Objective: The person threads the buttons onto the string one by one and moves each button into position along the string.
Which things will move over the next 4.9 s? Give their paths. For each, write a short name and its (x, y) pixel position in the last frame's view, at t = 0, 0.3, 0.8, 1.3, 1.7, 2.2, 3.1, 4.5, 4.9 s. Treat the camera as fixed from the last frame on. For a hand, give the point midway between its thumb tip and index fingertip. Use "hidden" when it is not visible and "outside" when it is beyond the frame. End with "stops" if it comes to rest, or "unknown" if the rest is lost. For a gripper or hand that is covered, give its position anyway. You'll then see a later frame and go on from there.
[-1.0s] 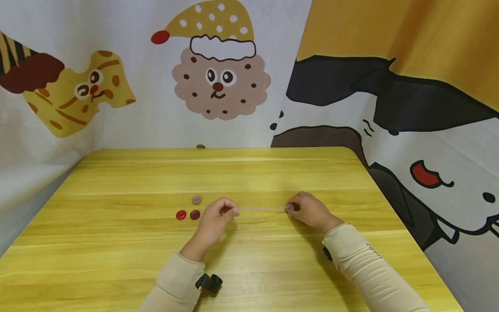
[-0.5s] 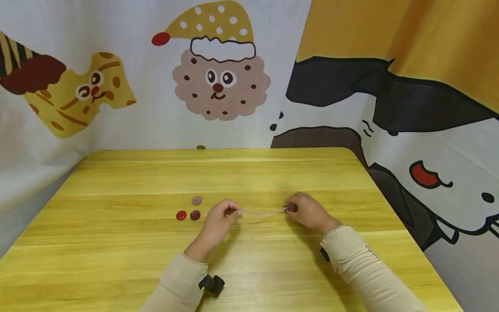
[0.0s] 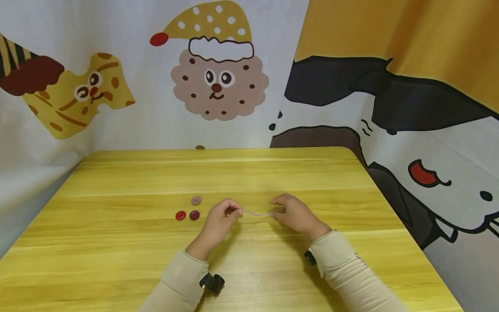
thin pink string: (264, 216) (260, 216) (252, 214) (283, 209) stops
left hand: (243, 212) (244, 212) (244, 212) (245, 213) (246, 214) (241, 210) (211, 199) (184, 209) (184, 216)
right hand: (271, 210) (263, 211) (254, 214) (249, 216) (248, 217) (250, 215) stops

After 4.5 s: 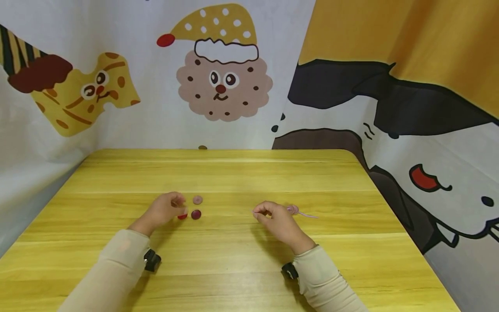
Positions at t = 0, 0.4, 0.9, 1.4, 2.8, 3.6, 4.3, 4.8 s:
bright red button: (182, 216) (182, 214) (182, 214) (183, 213) (183, 203) (196, 193) (209, 194) (225, 200)
left hand: (186, 208) (186, 215) (186, 217) (186, 218) (186, 206) (201, 196) (212, 195) (227, 202)

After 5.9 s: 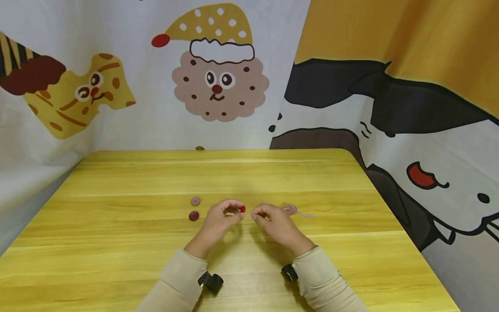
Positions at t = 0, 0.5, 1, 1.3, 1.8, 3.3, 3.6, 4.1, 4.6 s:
bright red button: (242, 209) (245, 210) (247, 211) stops

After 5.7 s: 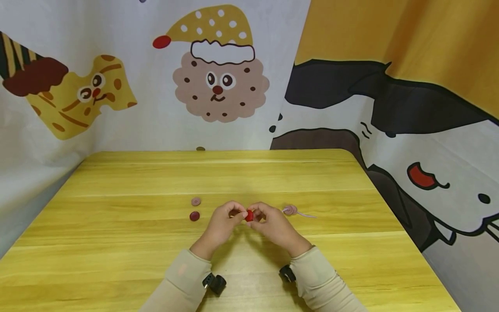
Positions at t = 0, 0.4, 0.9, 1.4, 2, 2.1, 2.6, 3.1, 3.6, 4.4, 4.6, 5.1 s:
thin pink string: (284, 210) (283, 211) (284, 211) (253, 213) (259, 212) (259, 212) (261, 209) (263, 209) stops
bright red button: (249, 216) (250, 217) (254, 216) (262, 215) (270, 213) (272, 213) (277, 209) (281, 207) stops
left hand: (248, 215) (246, 215) (244, 212) (241, 211) (240, 210) stops
right hand: (248, 219) (248, 220) (253, 220) (260, 219) (270, 217) (271, 217) (277, 213) (281, 211) (286, 210) stops

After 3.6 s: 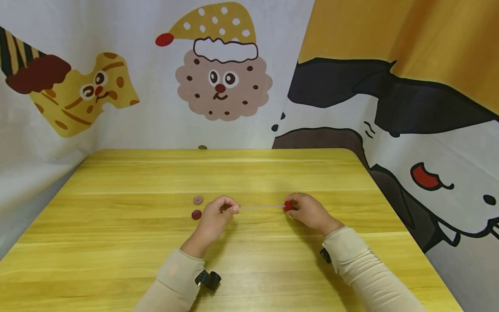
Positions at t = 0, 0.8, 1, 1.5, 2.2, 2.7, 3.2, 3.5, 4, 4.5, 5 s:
thin pink string: (268, 206) (267, 207) (267, 207) (268, 208) (267, 214) (263, 216) (257, 217) (253, 216) (280, 211) stops
right hand: (288, 210) (288, 210) (289, 211) (288, 211) (282, 208) (270, 209) (261, 212) (254, 215) (247, 218) stops

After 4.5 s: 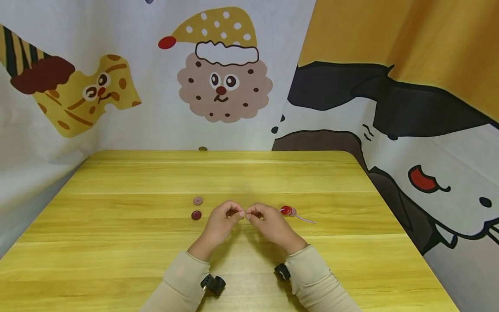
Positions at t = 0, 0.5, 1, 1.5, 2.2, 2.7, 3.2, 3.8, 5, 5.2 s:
left hand: (245, 214) (244, 213) (234, 206) (220, 199) (205, 205) (202, 210) (202, 214) (200, 220) (200, 215) (200, 210)

